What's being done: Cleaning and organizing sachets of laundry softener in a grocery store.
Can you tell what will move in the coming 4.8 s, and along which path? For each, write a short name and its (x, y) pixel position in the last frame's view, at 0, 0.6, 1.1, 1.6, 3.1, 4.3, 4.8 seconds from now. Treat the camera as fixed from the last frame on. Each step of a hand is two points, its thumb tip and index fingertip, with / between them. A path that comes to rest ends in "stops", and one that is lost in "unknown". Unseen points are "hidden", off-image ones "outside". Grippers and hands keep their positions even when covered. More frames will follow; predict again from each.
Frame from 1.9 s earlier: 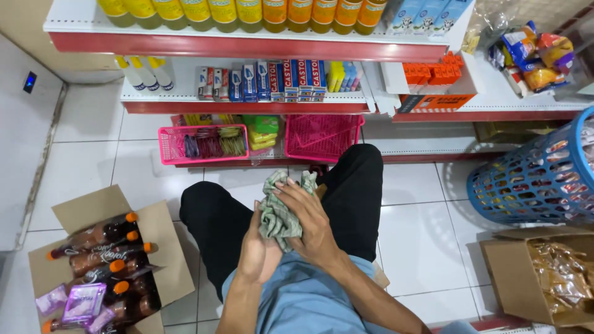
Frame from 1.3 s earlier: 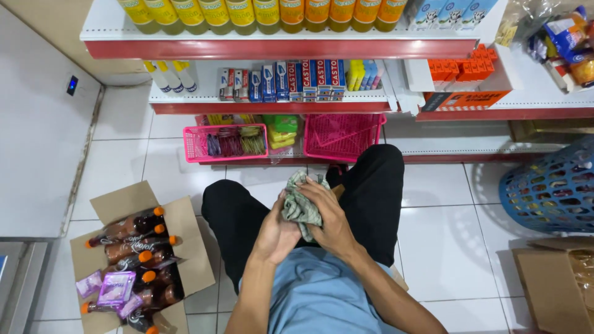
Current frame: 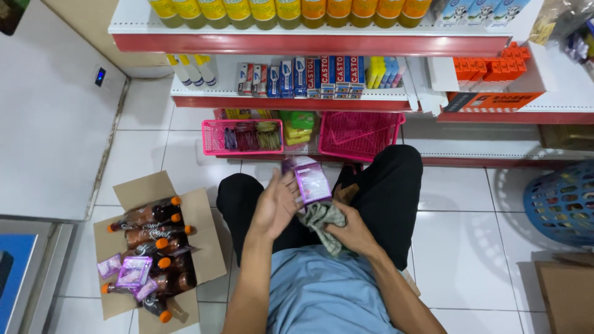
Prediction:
green checked cloth: (324, 223) (340, 184) (329, 217) (349, 199) (341, 202) (309, 185) (323, 215)
strip of purple softener sachets: (311, 182) (311, 180) (305, 175) (313, 202) (291, 187) (280, 179) (299, 178)
left hand: (271, 168)/(297, 164) (289, 178)/(313, 170) (266, 171)/(298, 160) (306, 191)/(323, 178) (263, 170)/(278, 149) (286, 176)/(318, 166) (274, 175)/(311, 160)
right hand: (323, 227)/(318, 209) (335, 195)/(345, 162) (325, 228)/(336, 187) (339, 213)/(361, 167) (345, 215)/(342, 190) (310, 210)/(324, 169) (327, 238)/(323, 212)

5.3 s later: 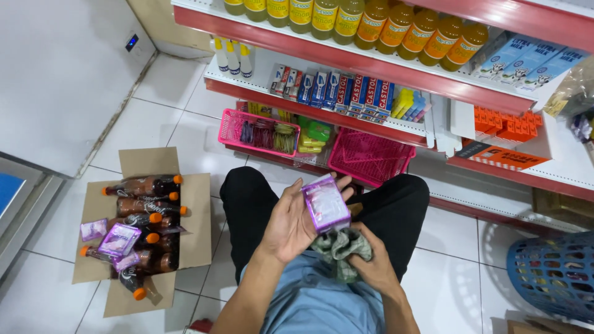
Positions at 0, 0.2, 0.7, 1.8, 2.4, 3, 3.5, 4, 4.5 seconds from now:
green checked cloth: (342, 249) (346, 246) (325, 199) (336, 204) (311, 200) (308, 200) (376, 219) (360, 214) (394, 195)
strip of purple softener sachets: (326, 204) (335, 202) hidden (306, 208) hidden hidden (318, 193) (329, 201) (324, 211)
left hand: (300, 180)/(337, 176) (305, 189)/(343, 197) (304, 200)/(332, 194) (296, 201)/(314, 201) (296, 203)/(318, 195) (298, 196)/(322, 184) (301, 185)/(322, 174) (302, 189)/(327, 179) (301, 190)/(327, 180)
right hand: (348, 256)/(344, 230) (354, 251)/(349, 228) (321, 230)/(332, 193) (326, 216)/(335, 201) (314, 231)/(326, 191) (319, 233)/(317, 199) (369, 234)/(369, 224) (338, 225)/(341, 215) (370, 212)/(375, 202)

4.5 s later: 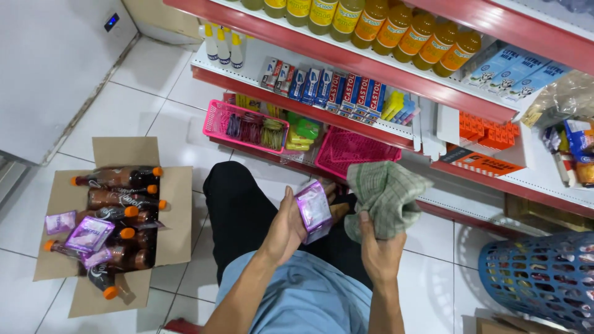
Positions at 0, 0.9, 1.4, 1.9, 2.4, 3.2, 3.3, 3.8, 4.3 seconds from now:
green checked cloth: (384, 197) (306, 208) (337, 217) (340, 206) (306, 228) (324, 222) (358, 229) (378, 237) (381, 243)
strip of purple softener sachets: (314, 210) (305, 209) (300, 209) (309, 217) (292, 180) (291, 189) (304, 200) (310, 215) (318, 221)
left hand: (292, 187)/(318, 179) (276, 190)/(308, 179) (275, 184)/(308, 174) (296, 193)/(319, 185) (286, 183)/(304, 161) (274, 177)/(283, 154) (278, 179)/(288, 158) (289, 190)/(307, 171) (312, 211)/(330, 197)
right hand: (360, 212)/(365, 202) (310, 239)/(312, 201) (326, 234)/(333, 210) (340, 227)/(347, 200) (315, 249)/(310, 221) (334, 248)/(335, 217) (364, 256)/(371, 217) (366, 272)/(380, 237) (329, 251)/(324, 232)

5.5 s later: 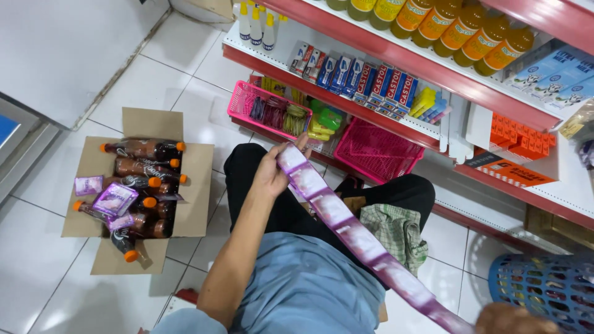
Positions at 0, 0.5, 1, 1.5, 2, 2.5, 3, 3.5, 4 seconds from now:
strip of purple softener sachets: (351, 234) (322, 232) (332, 191) (314, 185) (308, 191) (328, 213) (344, 211) (335, 212) (334, 217)
left hand: (286, 144)/(301, 137) (318, 162)/(335, 160) (344, 180)/(355, 175) (292, 133)/(311, 122) (276, 124)/(282, 106) (319, 163)/(331, 164) (326, 185)/(353, 201) (316, 181)/(348, 196) (338, 198)/(349, 214)
right hand: outside/(518, 330) (555, 190)/(538, 178) (363, 137)/(361, 124) (324, 212)/(323, 205) (342, 251)/(345, 244) (362, 262)/(359, 224) (391, 209)/(367, 192) (344, 206)/(353, 188) (343, 206)/(352, 184)

